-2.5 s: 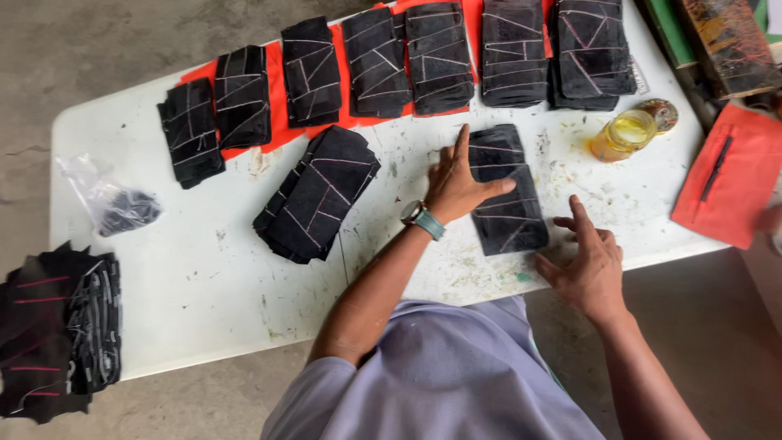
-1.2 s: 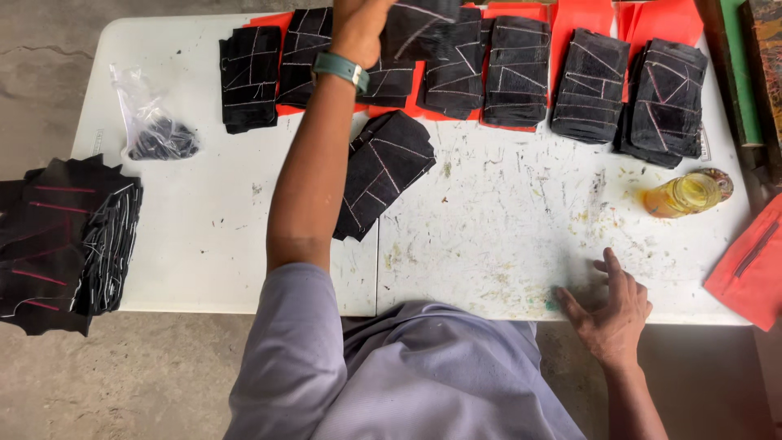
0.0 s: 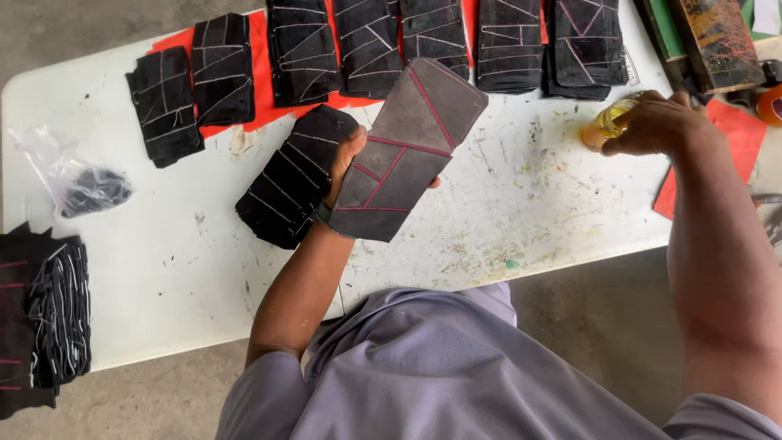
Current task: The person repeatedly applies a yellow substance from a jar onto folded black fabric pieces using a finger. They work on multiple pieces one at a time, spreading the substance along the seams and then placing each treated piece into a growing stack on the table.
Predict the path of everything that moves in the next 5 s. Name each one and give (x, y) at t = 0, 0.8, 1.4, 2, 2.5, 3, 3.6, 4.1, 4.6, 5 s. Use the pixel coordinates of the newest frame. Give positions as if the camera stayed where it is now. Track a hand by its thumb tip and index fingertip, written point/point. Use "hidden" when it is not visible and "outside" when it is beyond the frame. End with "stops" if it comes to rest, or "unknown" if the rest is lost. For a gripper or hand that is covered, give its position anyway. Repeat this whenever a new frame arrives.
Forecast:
black stitched fabric piece: (409, 150) (566, 217) (564, 214) (562, 215) (566, 214) (563, 216) (565, 215) (546, 222) (521, 198) (531, 179)
left hand: (354, 122)/(421, 120) (576, 222)/(595, 210) (571, 214)/(590, 205) (568, 215)/(587, 199) (566, 213)/(588, 198) (566, 214)/(588, 198) (566, 215)/(586, 197) (540, 214)/(550, 196) (523, 223)/(537, 197) (533, 206)/(547, 184)
right hand: (602, 156)/(615, 124) (643, 306)/(661, 228) (543, 320)/(537, 247) (597, 288)/(616, 219) (544, 300)/(532, 240) (553, 298)/(534, 249) (606, 276)/(591, 231) (655, 184)/(669, 159) (620, 150)/(615, 124) (606, 290)/(611, 209)

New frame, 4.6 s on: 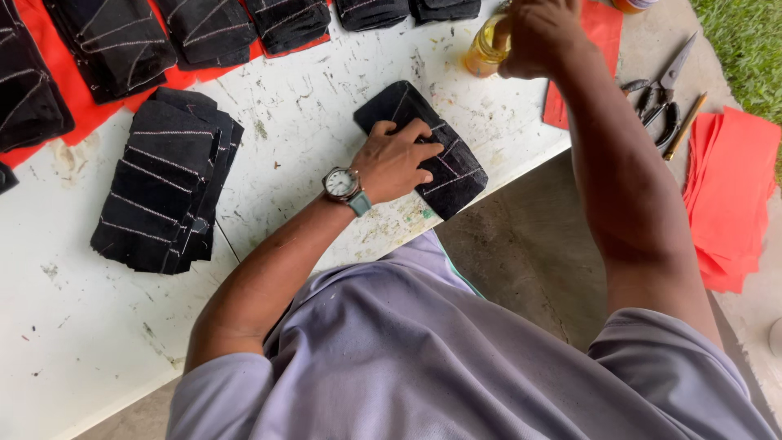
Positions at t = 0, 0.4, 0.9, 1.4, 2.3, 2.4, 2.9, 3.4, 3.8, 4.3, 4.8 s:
black stitched fabric piece: (420, 149) (427, 124) (427, 126) (428, 126) (458, 148) (461, 148) (462, 148) (463, 147) (463, 153) (460, 148) (461, 147)
left hand: (428, 177)/(435, 144) (434, 154)/(443, 126) (434, 157)/(444, 124) (428, 162)/(447, 125) (452, 162)/(468, 138) (449, 165)/(468, 137) (447, 162)/(466, 135) (447, 162)/(467, 135) (446, 164)/(467, 136) (443, 166)/(460, 136) (444, 166)/(461, 134)
right hand: (506, 73)/(497, 45) (517, 230)/(508, 144) (476, 238)/(472, 170) (494, 229)/(476, 181) (554, 92)/(566, 22) (564, 165)/(592, 56) (499, 226)/(501, 147) (523, 178)/(516, 128) (502, 209)/(481, 154) (528, 95)/(527, 66) (522, 71)/(535, 62)

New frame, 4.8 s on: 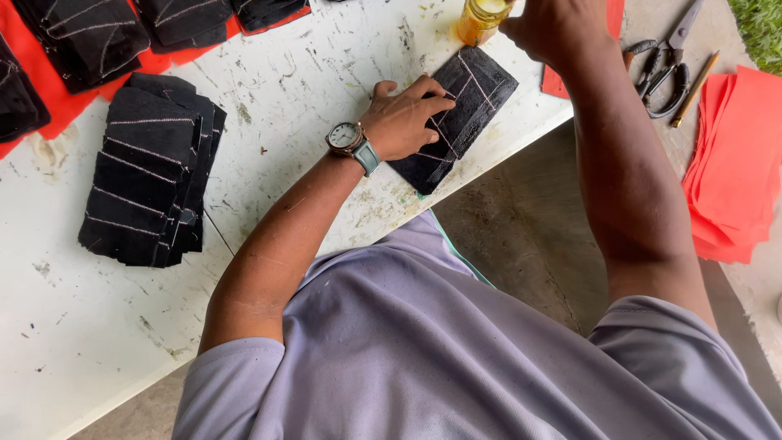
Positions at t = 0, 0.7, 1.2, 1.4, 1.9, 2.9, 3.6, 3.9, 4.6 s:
black stitched fabric piece: (450, 120) (452, 116) (448, 122) (419, 123) (411, 93) (409, 85) (407, 89) (421, 85) (430, 54)
left hand: (433, 140)/(449, 106) (433, 136)/(450, 104) (437, 145)/(443, 110) (435, 143)/(406, 130) (426, 124)/(412, 102) (426, 124)/(426, 85) (422, 129)/(417, 83) (386, 71)/(344, 48) (411, 102)/(397, 65)
right hand: (511, 35)/(525, 24) (455, 232)/(443, 161) (483, 165)/(487, 138) (526, 37)/outside (539, 39)/outside (477, 197)/(464, 126) (491, 172)/(472, 106) (492, 181)/(472, 124) (451, 192)/(450, 152)

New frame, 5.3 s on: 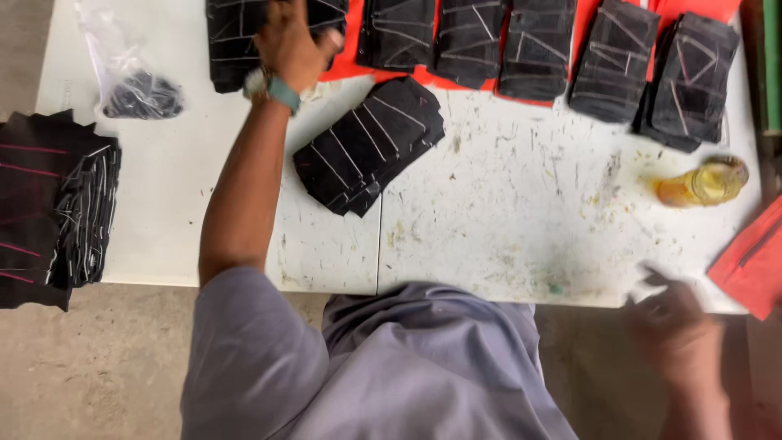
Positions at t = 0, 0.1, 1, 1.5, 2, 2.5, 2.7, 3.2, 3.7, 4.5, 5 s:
black fabric piece with parallel seams: (365, 142) (365, 142) (540, 161) (635, 263) (632, 264) (625, 265) (628, 264) (631, 267) (625, 266) stops
left hand: (339, 32)/outside (387, 125)/(367, 52) (514, 100)/(587, 117) (620, 271)/(647, 251) (613, 270)/(642, 254) (608, 273)/(636, 256) (610, 275)/(638, 256) (610, 276)/(640, 253) (605, 268)/(632, 249) (604, 267)/(635, 248) (601, 263)/(630, 244)
right hand: (633, 294)/(650, 296) (696, 256)/(724, 237) (736, 233)/(745, 189) (734, 373)/outside (650, 351)/(690, 283) (632, 346)/(648, 290) (686, 328)/(710, 280) (668, 312)/(679, 292) (706, 242)/(699, 199) (684, 339)/(707, 270) (577, 360)/(574, 285)

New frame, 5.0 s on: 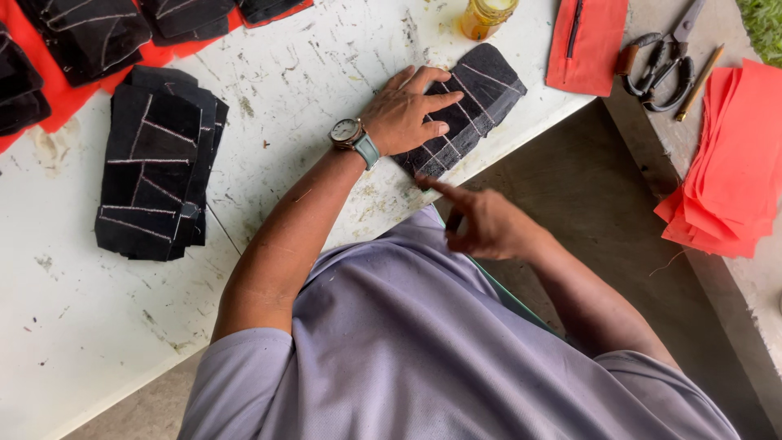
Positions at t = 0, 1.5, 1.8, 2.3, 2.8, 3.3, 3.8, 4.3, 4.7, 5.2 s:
black fabric piece with parallel seams: (459, 115) (414, 94) (417, 92) (417, 98) (441, 121) (455, 110) stops
left hand: (443, 130)/(457, 96) (419, 134)/(429, 96) (422, 132)/(431, 93) (417, 133)/(430, 94) (419, 128)/(437, 107) (437, 135)/(451, 96) (435, 132)/(448, 94) stops
right hand: (459, 233)/(421, 169) (500, 188)/(485, 115) (475, 208)/(452, 147) (485, 218)/(462, 163) (540, 178)/(548, 112) (519, 159)/(521, 81) (500, 172)/(484, 123) (505, 157)/(495, 104) (520, 27)/outside (528, 104)/(537, 19)

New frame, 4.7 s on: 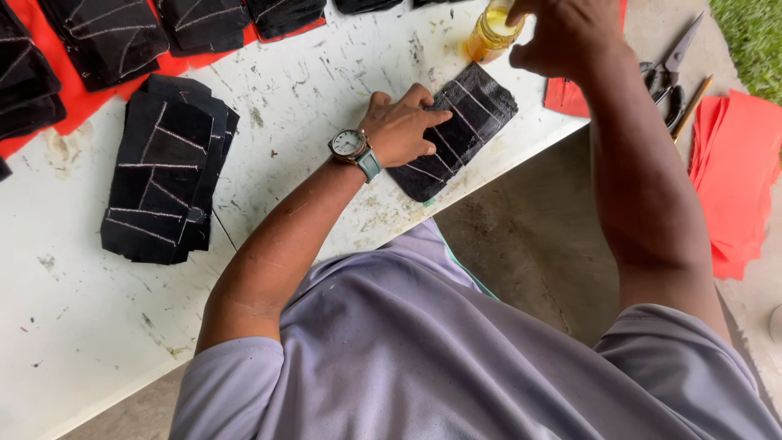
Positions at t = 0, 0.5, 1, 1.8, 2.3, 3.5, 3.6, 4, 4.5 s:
black fabric piece with parallel seams: (450, 132) (450, 128) (449, 126) (452, 129) (422, 125) (409, 104) (408, 100) (406, 105) (399, 84)
left hand: (430, 153)/(446, 117) (431, 151)/(446, 114) (428, 147)/(445, 112) (429, 151)/(446, 115) (434, 143)/(406, 138) (422, 132)/(393, 107) (422, 132)/(392, 105) (422, 133)/(392, 99) (395, 104)/(371, 76)
right hand: (518, 52)/(512, 21) (526, 125)/(535, 47) (467, 241)/(435, 173) (462, 246)/(427, 201) (529, 52)/(530, 16) (474, 222)/(447, 161) (476, 194)/(468, 127) (467, 212)/(459, 139) (472, 207)/(444, 164)

